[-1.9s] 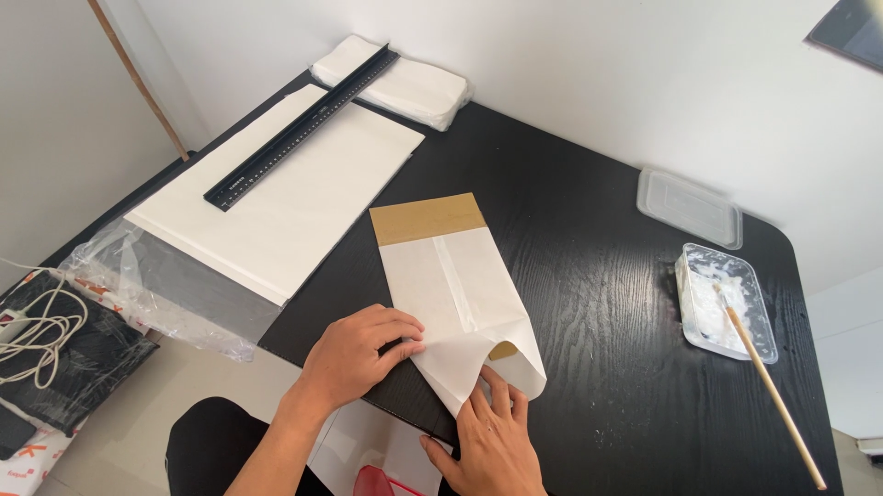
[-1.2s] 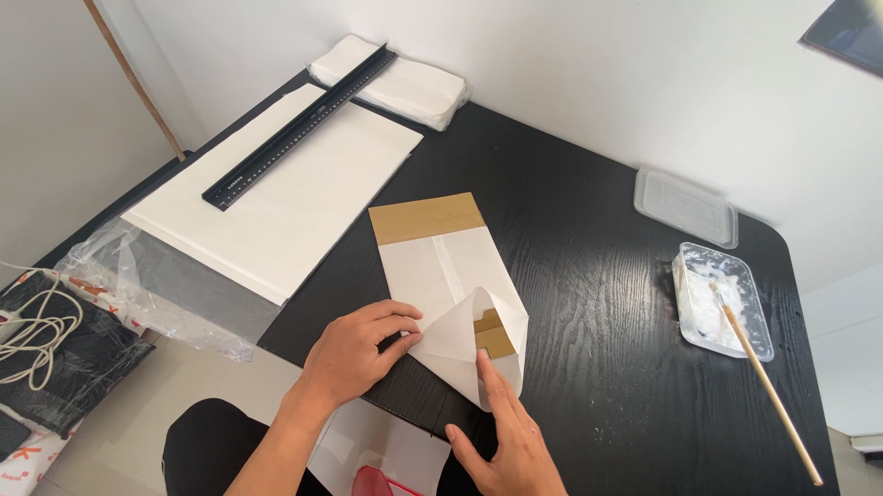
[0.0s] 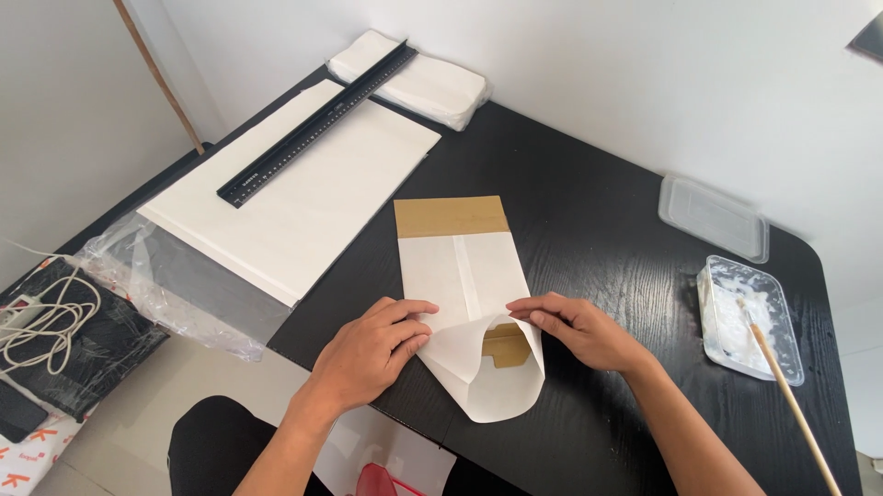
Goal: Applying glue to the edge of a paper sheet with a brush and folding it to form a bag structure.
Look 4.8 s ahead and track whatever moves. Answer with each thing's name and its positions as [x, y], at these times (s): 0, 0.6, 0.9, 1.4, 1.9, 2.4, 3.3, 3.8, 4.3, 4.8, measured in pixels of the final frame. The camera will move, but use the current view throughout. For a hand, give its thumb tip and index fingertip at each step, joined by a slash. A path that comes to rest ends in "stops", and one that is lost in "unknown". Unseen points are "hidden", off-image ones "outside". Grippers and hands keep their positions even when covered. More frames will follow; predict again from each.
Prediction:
left hand: [422, 333]/[424, 344] [424, 339]/[431, 346] [432, 339]/[432, 346] [429, 335]/[431, 342] [421, 329]/[424, 336] [423, 329]/[424, 336] [422, 328]/[420, 334] [420, 325]/[419, 332] [419, 324]/[419, 328] [417, 322]/[420, 320]
right hand: [536, 313]/[509, 307] [525, 312]/[481, 316] [528, 306]/[488, 319] [534, 321]/[515, 313] [533, 330]/[518, 324] [535, 333]/[520, 318] [539, 340]/[526, 320] [540, 343]/[527, 320] [535, 331]/[527, 323] [535, 319]/[527, 312]

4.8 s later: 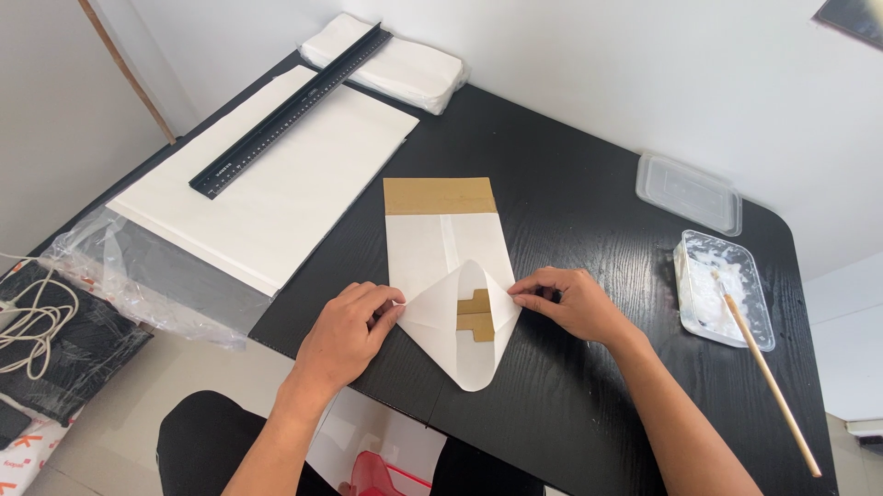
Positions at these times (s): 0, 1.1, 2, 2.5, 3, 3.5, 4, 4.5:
left hand: [400, 307]/[403, 305] [447, 295]/[434, 321] [425, 313]/[427, 326] [410, 315]/[404, 325] [407, 318]/[401, 322] [406, 318]/[402, 319] [406, 322]/[403, 320] [402, 321]/[402, 328]
right hand: [517, 299]/[509, 292] [510, 306]/[498, 303] [513, 315]/[503, 305] [516, 316]/[512, 307] [514, 316]/[510, 307] [508, 314]/[506, 305] [526, 302]/[517, 301] [474, 407]/[442, 367]

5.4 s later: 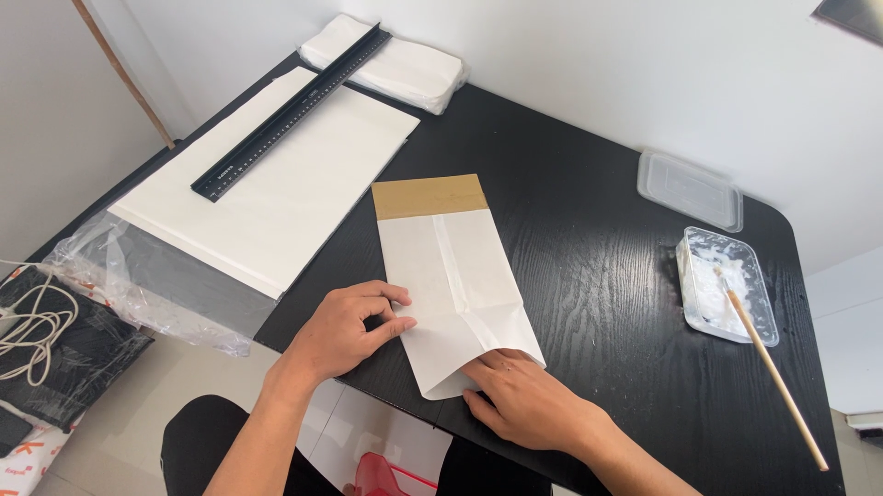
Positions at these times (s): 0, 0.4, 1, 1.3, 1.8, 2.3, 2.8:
left hand: [410, 320]/[393, 338] [437, 288]/[427, 303] [530, 294]/[505, 317] [546, 296]/[508, 309] [538, 295]/[523, 303] [506, 285]/[469, 317] [418, 310]/[417, 333]
right hand: [467, 394]/[453, 371] [464, 394]/[455, 377] [452, 409]/[462, 382] [451, 408]/[458, 378] stops

